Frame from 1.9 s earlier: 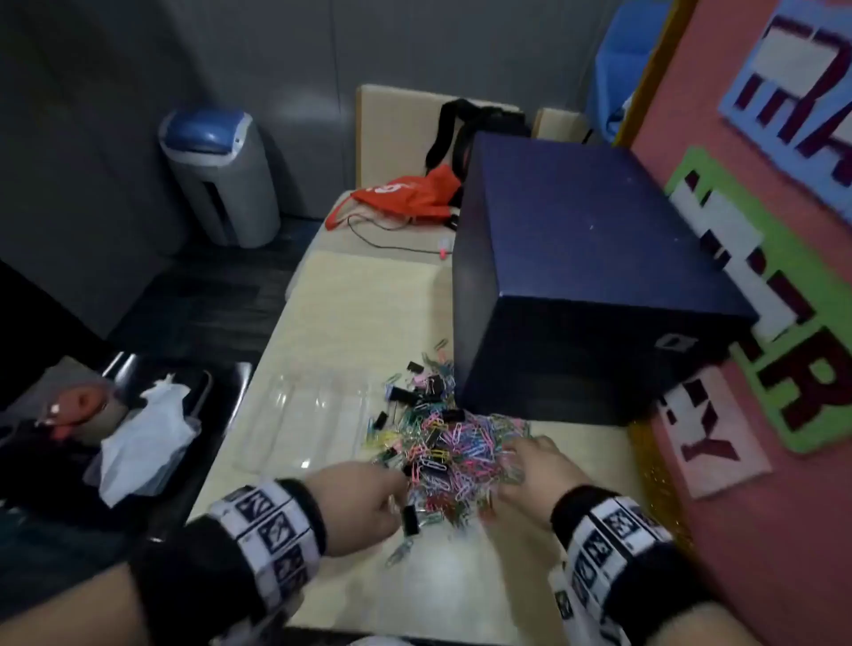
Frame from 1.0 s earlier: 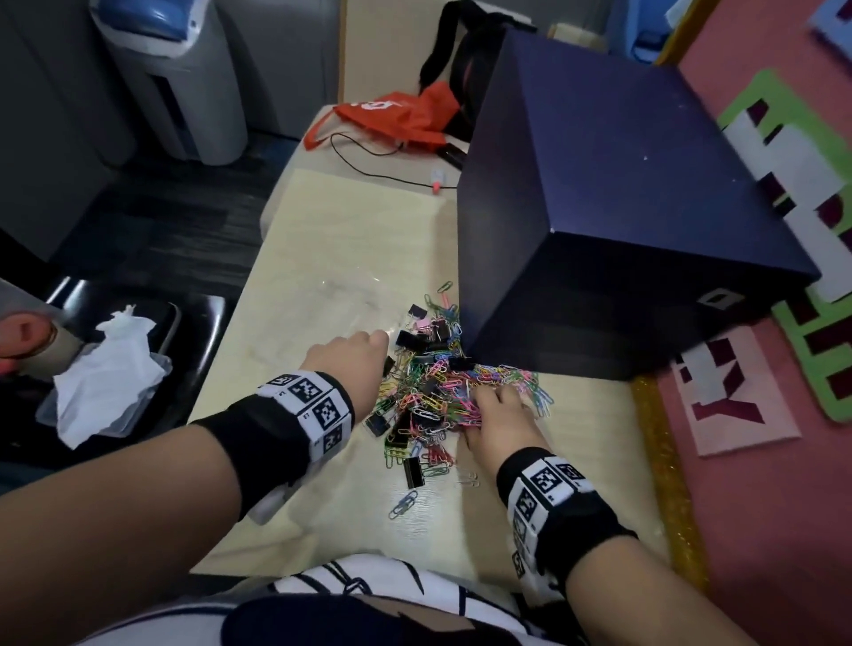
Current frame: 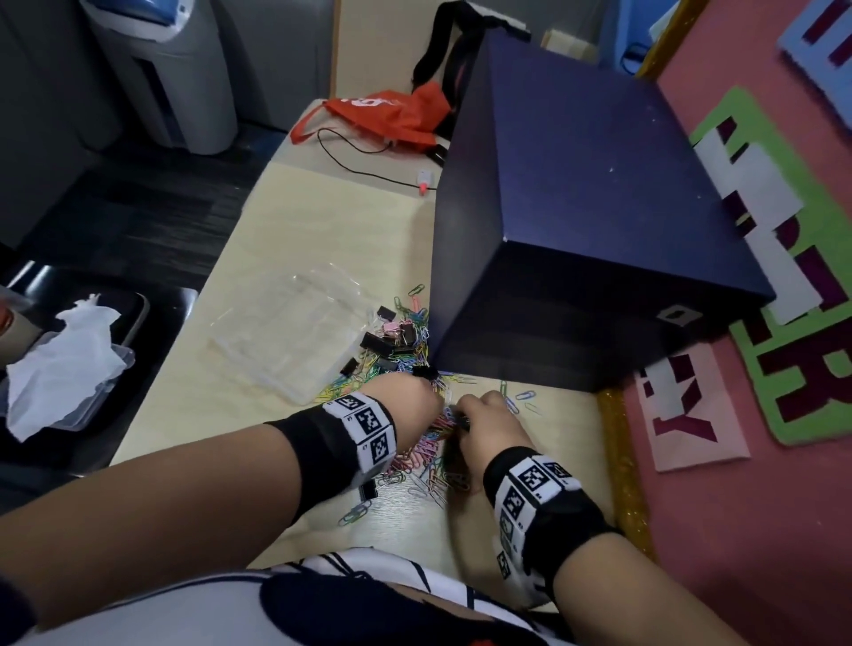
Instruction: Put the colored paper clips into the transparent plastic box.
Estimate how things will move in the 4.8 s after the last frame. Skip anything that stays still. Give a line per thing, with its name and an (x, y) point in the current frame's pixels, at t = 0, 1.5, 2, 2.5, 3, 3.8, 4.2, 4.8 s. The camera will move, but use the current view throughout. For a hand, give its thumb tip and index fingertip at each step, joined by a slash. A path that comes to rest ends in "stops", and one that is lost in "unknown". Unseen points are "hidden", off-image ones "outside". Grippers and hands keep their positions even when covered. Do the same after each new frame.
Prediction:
first bunch of colored paper clips: (443, 416) (293, 325) (311, 337) (311, 337) (311, 337) (311, 337) hidden hidden
second bunch of colored paper clips: hidden hidden hidden (448, 433) (448, 440) (441, 416) (380, 340) (317, 335)
left hand: (412, 405)/(422, 405) (273, 340)/(289, 333) (321, 332)/(336, 315) (406, 452)/(418, 395) (405, 427)/(423, 412) (400, 368)/(406, 364) (313, 326)/(320, 319) (292, 328)/(309, 329)
right hand: (473, 429)/(453, 411) (339, 321)/(361, 295) (409, 423)/(401, 391) (502, 403)/(505, 390) (439, 484)/(471, 409) (446, 423)/(449, 409) (368, 359)/(382, 352) (379, 331)/(377, 341)

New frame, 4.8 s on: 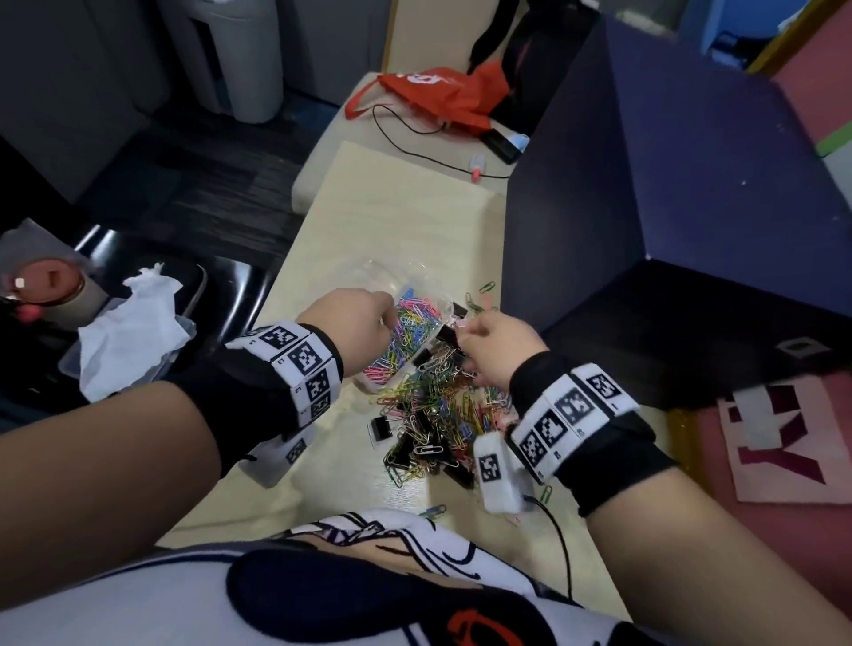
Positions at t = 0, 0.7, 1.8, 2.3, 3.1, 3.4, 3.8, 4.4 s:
black binder clip: hidden hidden (577, 405) (635, 405) stops
black binder clip: hidden hidden hidden hidden (462, 425) (463, 410) (459, 405) (502, 410)
left hand: (379, 322)/(392, 324) (433, 431)/(457, 414) (501, 443)/(505, 432) (461, 472)/(487, 449) (464, 438)/(474, 418) (466, 419)/(479, 406) (473, 419)/(476, 412) (472, 416)/(487, 385)
right hand: (466, 333)/(460, 341) (474, 447)/(468, 403) (576, 416)/(578, 418) (544, 451)/(527, 426) (561, 453)/(555, 427) (530, 461)/(523, 448) (575, 498)/(575, 477) (527, 416)/(520, 419)

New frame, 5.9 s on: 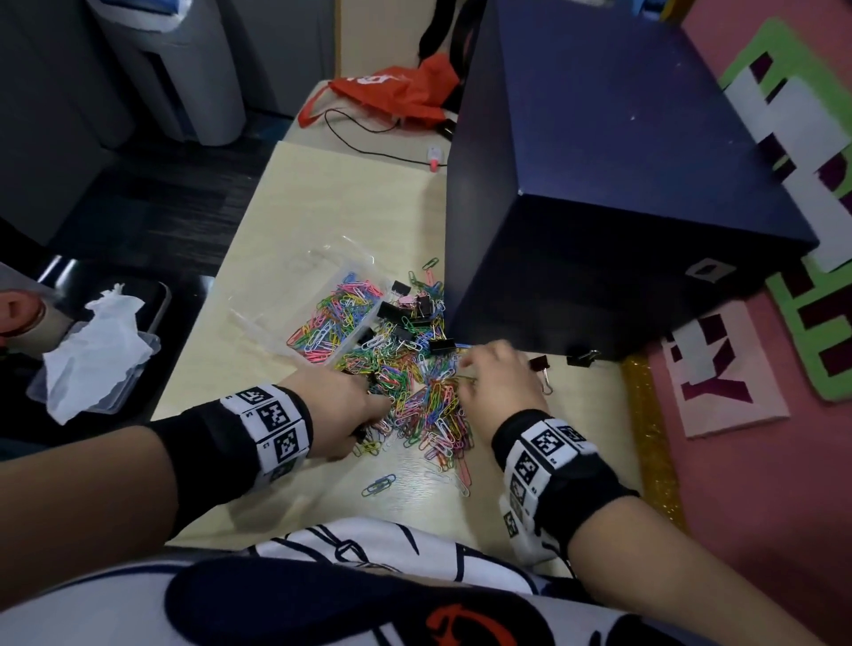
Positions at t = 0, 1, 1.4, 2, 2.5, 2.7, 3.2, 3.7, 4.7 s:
black binder clip: hidden (365, 421) (371, 424) (483, 376) (577, 378) stops
black binder clip: (347, 439) (347, 439) (347, 439) (347, 439) (347, 439) (347, 439) (359, 418) (488, 398) hidden
left hand: (353, 428)/(375, 407) (310, 402)/(335, 379) (348, 377)/(344, 365) (445, 344)/(443, 335) (358, 378)/(366, 379) (320, 414)/(323, 389) (319, 406)/(318, 391) (409, 376)/(401, 360) (446, 359)/(472, 332)
right hand: (463, 375)/(460, 357) (371, 422)/(367, 397) (365, 429)/(375, 404) (483, 377)/(476, 355) (445, 389)/(439, 372) (370, 432)/(366, 412) (355, 432)/(357, 401) (474, 398)/(482, 382) (488, 369)/(488, 369)

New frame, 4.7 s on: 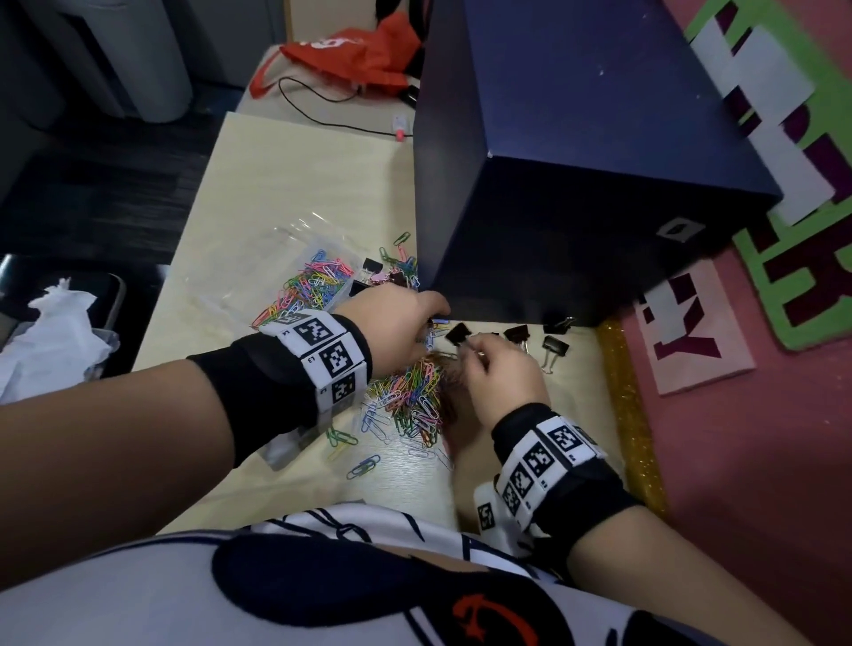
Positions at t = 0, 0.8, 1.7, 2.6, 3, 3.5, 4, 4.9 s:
black binder clip: (458, 334) (491, 331) stops
black binder clip: hidden hidden hidden hidden hidden (399, 367) (501, 351) hidden
black binder clip: hidden hidden hidden hidden hidden (347, 362) (447, 351) hidden
left hand: (423, 335)/(448, 306) (309, 380)/(317, 372) (317, 381)/(324, 373) (327, 366)/(326, 365) (331, 358)/(340, 357) (334, 358)/(328, 358) (443, 350)/(443, 342) (343, 341)/(359, 322)
right hand: (466, 343)/(466, 343) (366, 376)/(363, 350) (374, 372)/(366, 362) (375, 374)/(372, 367) (387, 380)/(369, 367) (388, 378)/(388, 364) (497, 351)/(488, 342) (406, 343)/(391, 306)

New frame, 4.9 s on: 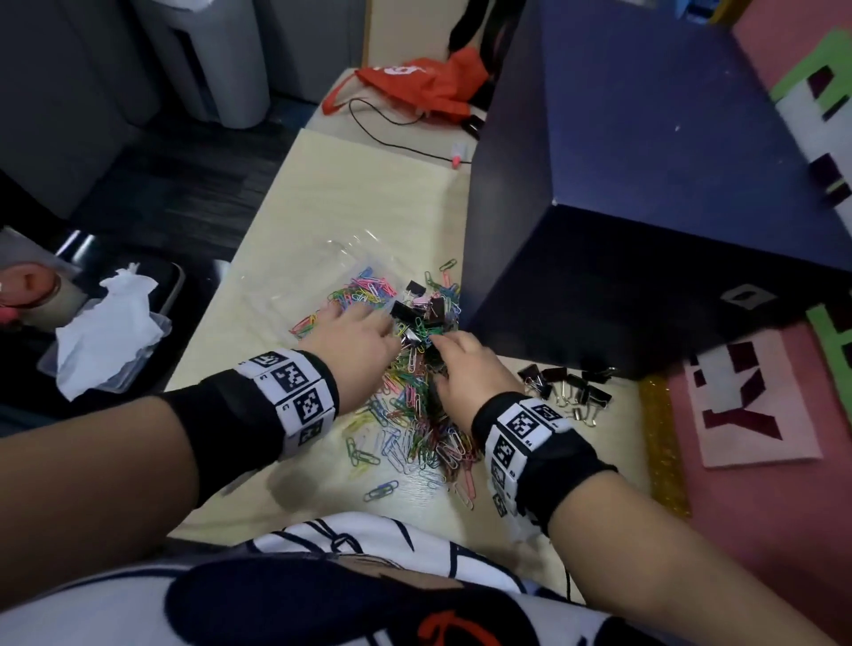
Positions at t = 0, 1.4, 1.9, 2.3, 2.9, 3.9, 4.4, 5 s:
third bunch of colored paper clips: hidden (406, 426) (407, 434) (410, 436) (388, 421) (422, 390) (379, 321) (336, 320)
left hand: (379, 361)/(396, 344) (375, 416)/(392, 401) (366, 415)/(375, 395) (362, 451)/(369, 400) (332, 356)/(329, 358) (379, 383)/(391, 372) (312, 331)/(335, 323) (331, 325)/(349, 321)
right hand: (439, 371)/(430, 331) (457, 437)/(426, 387) (439, 465)/(450, 413) (478, 431)/(468, 402) (377, 470)/(429, 387) (442, 400)/(446, 375) (376, 333)/(391, 315) (408, 332)/(392, 337)

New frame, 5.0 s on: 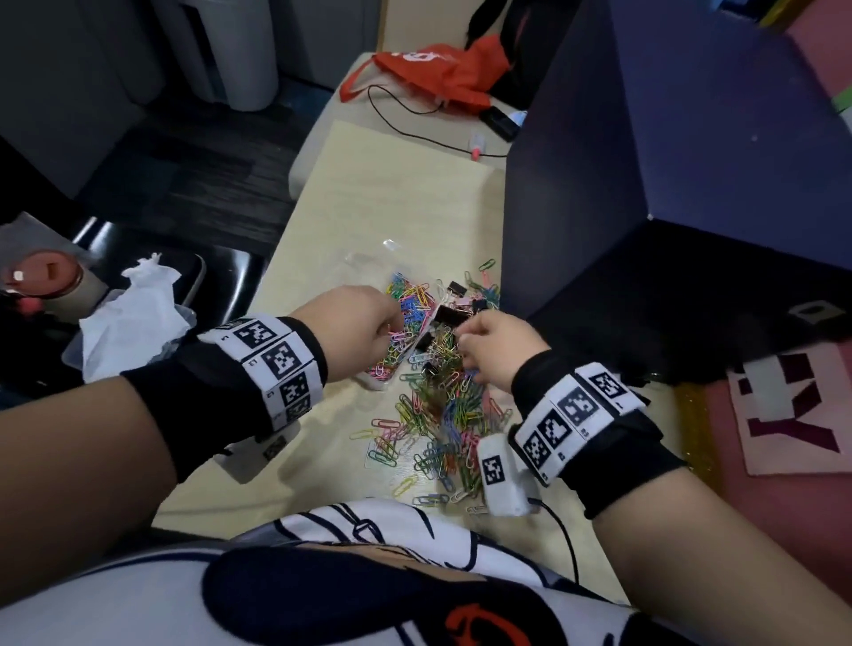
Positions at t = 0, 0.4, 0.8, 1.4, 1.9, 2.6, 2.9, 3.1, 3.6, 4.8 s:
fourth bunch of colored paper clips: (437, 433) (437, 433) (463, 440) (471, 420) (458, 413) (470, 368) (404, 302) (396, 325) (396, 325) hidden
fifth bunch of colored paper clips: hidden hidden hidden hidden hidden hidden hidden (442, 392) (457, 401) (471, 381)
left hand: (386, 329)/(401, 324) (361, 467)/(399, 409) (416, 445)/(430, 416) (434, 443)/(439, 402) (431, 417)/(432, 403) (397, 335)/(389, 315) (374, 332)/(377, 319) (376, 331)/(379, 330) (387, 498)/(414, 417) (415, 342)/(417, 332)
right hand: (462, 336)/(448, 342) (510, 465)/(527, 422) (490, 459)/(505, 421) (484, 453)/(512, 429) (470, 436)/(468, 405) (477, 374)/(468, 370) (407, 308)/(422, 290) (464, 328)/(458, 327) (498, 414)/(485, 374) (474, 382)/(468, 377)

